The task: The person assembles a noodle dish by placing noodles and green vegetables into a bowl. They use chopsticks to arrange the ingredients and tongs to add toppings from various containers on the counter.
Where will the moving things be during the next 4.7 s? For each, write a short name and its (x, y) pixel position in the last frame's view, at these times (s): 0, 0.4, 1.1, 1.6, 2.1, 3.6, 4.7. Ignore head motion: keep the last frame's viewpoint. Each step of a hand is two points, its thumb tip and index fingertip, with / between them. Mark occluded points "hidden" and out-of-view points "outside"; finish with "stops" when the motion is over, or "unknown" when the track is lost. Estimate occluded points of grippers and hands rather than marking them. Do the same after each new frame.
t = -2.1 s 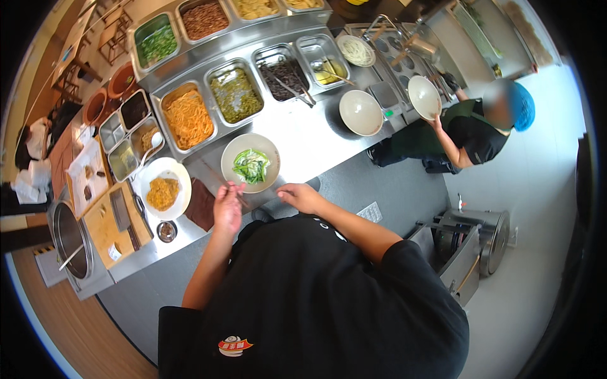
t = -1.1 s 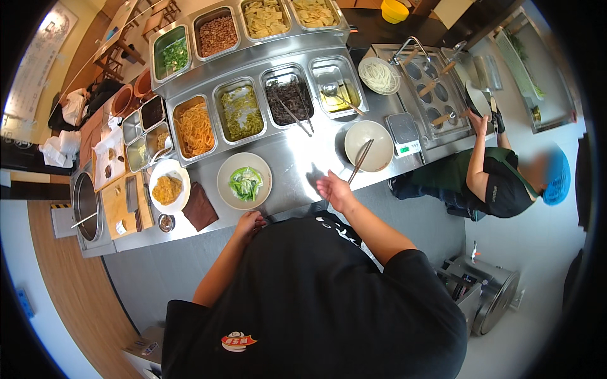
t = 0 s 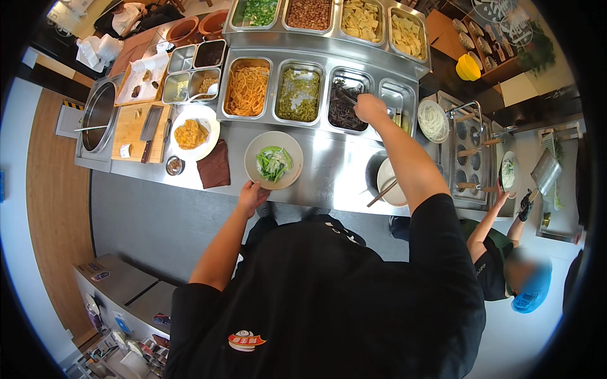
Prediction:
beige bowl of leafy greens and noodles: (274, 160) (276, 161) (292, 160) (306, 144) (295, 148) (283, 158) (283, 158)
beige bowl of white noodles and greens: (509, 172) (509, 172) (509, 172) (509, 172) (509, 172) (432, 200) (387, 155)
metal tongs: (350, 99) (361, 100) (365, 106) (350, 125) (314, 168) (385, 107) (385, 107)
left hand: (259, 183)/(261, 181) (262, 182)/(264, 177) (274, 177)/(277, 172) (288, 160)/(292, 156) (281, 168)/(282, 162) (334, 185)/(336, 185) (313, 180)/(311, 167)
right hand: (357, 108)/(363, 108) (368, 110)/(375, 108) (371, 121)/(375, 121) (361, 149)/(364, 140) (331, 182)/(340, 168) (396, 214)/(393, 209) (398, 139)/(395, 145)

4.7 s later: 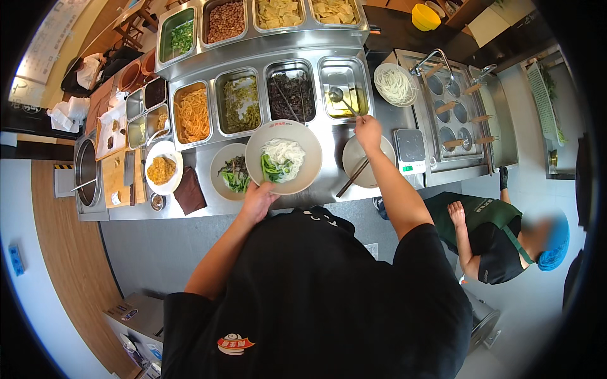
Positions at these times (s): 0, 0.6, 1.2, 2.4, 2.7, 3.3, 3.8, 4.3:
beige bowl of white noodles and greens: (284, 157) (297, 148) (304, 137) (295, 146) (298, 148) (306, 137) (297, 137) (278, 162)
small metal ladle: (347, 105) (355, 107) (330, 146) (355, 111) (359, 110) (330, 145) (345, 119) (345, 108)
left hand: (272, 185)/(270, 171) (282, 173)/(282, 160) (297, 158)/(301, 150) (282, 170)/(284, 159) (284, 170)/(286, 159) (296, 157)/(300, 150) (281, 164)/(286, 154) (262, 188)/(265, 176)
right hand: (359, 116)/(359, 123) (366, 119)/(363, 124) (352, 174)/(355, 173) (365, 122)/(366, 128) (370, 122)/(367, 128) (355, 171)/(358, 170) (360, 146)/(356, 152) (360, 138)/(359, 138)

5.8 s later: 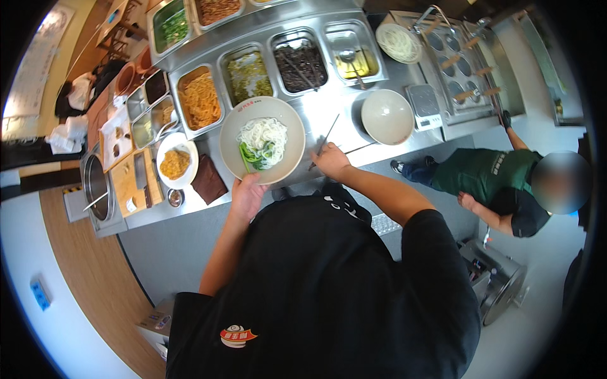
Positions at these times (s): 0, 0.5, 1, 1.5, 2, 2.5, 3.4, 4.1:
beige bowl of white noodles and greens: (262, 140) (245, 156) (245, 165) (244, 158) (295, 135) (303, 141) (284, 133) (289, 132)
pair of brown chopsticks: (324, 142) (322, 145) (63, 272) (215, 193) (337, 178) (329, 154) (336, 154) (323, 155)
left hand: (257, 174)/(257, 159) (243, 191)/(243, 177) (248, 195)/(247, 182) (241, 185)/(242, 172) (274, 167)/(277, 150) (286, 172)/(285, 153) (276, 167)/(275, 149) (283, 166)/(282, 148)
right hand: (324, 163)/(320, 155) (331, 125)/(331, 114) (150, 188)/(152, 173) (226, 152)/(227, 152) (367, 152)/(363, 152) (353, 127)/(346, 133) (401, 116)/(384, 118) (374, 119)/(364, 126)

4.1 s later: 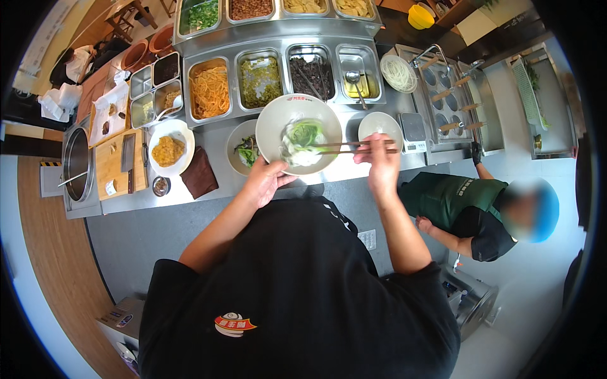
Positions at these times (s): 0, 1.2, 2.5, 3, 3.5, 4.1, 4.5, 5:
beige bowl of white noodles and greens: (299, 135) (292, 116) (298, 129) (310, 136) (316, 144) (307, 132) (314, 134) (302, 132)
pair of brown chopsticks: (355, 148) (359, 127) (374, 137) (363, 149) (358, 140) (377, 141) (365, 138) (357, 137)
left hand: (288, 165)/(287, 150) (285, 152)/(282, 137) (287, 163)/(283, 144) (299, 169)/(296, 152) (300, 173)/(299, 156) (296, 165)/(292, 148) (303, 169)/(301, 150) (292, 164)/(291, 149)
right hand: (380, 133)/(369, 139) (391, 120)/(377, 122) (405, 130)/(392, 132) (394, 139)/(381, 143) (380, 120)/(370, 126) (406, 132)/(392, 134) (399, 141)/(390, 141) (381, 127)/(371, 131)

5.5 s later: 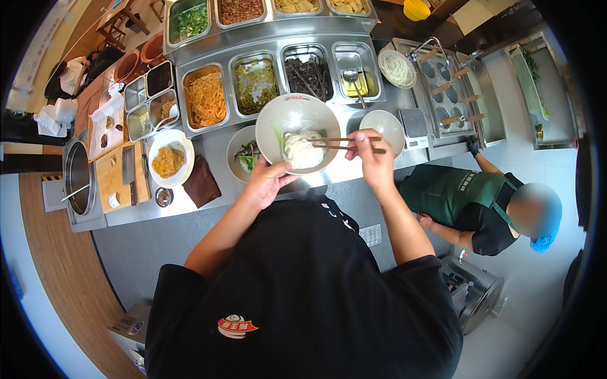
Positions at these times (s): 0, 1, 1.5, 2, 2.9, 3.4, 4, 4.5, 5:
beige bowl of white noodles and greens: (298, 134) (328, 130) (323, 141) (313, 144) stops
pair of brown chopsticks: (344, 144) (374, 153) (398, 140) (380, 151) (373, 157) stops
metal tongs: (309, 81) (309, 81) (309, 81) (309, 81) (304, 67) (314, 74) (320, 79) (331, 118) (329, 152)
left hand: (288, 164)/(285, 151) (313, 164)/(309, 151) (311, 168)/(308, 158) (307, 172)/(302, 167) (251, 250)/(248, 249) (251, 258)/(251, 256) (237, 240)/(237, 237) (234, 232)/(233, 228) (228, 227)/(228, 224)
right hand: (365, 133)/(356, 138) (367, 165)/(366, 162) (390, 161)/(390, 154) (384, 173)/(376, 163) (312, 76)/(318, 68) (322, 79)/(323, 71) (328, 89)/(327, 79) (341, 137)/(343, 123) (335, 168)/(342, 153)

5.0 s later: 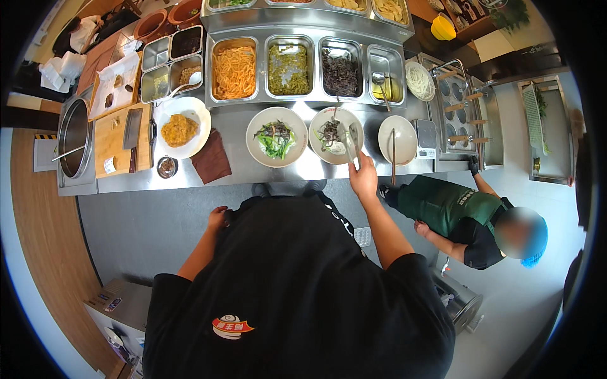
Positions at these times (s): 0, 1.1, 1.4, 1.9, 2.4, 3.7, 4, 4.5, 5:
metal tongs: (351, 147) (350, 159) (335, 125) (292, 83) (297, 63) (297, 82) (305, 87) (350, 133) (295, 80)
left hand: (228, 208)/(227, 205) (230, 208)/(229, 204) (225, 209)/(224, 205) (221, 219)/(220, 217) (240, 229)/(240, 228) (239, 224)/(236, 222) (230, 217)/(230, 215) (221, 205)/(221, 201) (230, 210)/(228, 207)
right hand: (352, 163)/(361, 150) (355, 175)/(363, 161) (337, 146)/(350, 131) (308, 85)/(306, 77) (316, 69)/(318, 70) (308, 91)/(311, 85) (315, 101)/(316, 93) (352, 151)/(360, 140) (307, 95)/(309, 83)

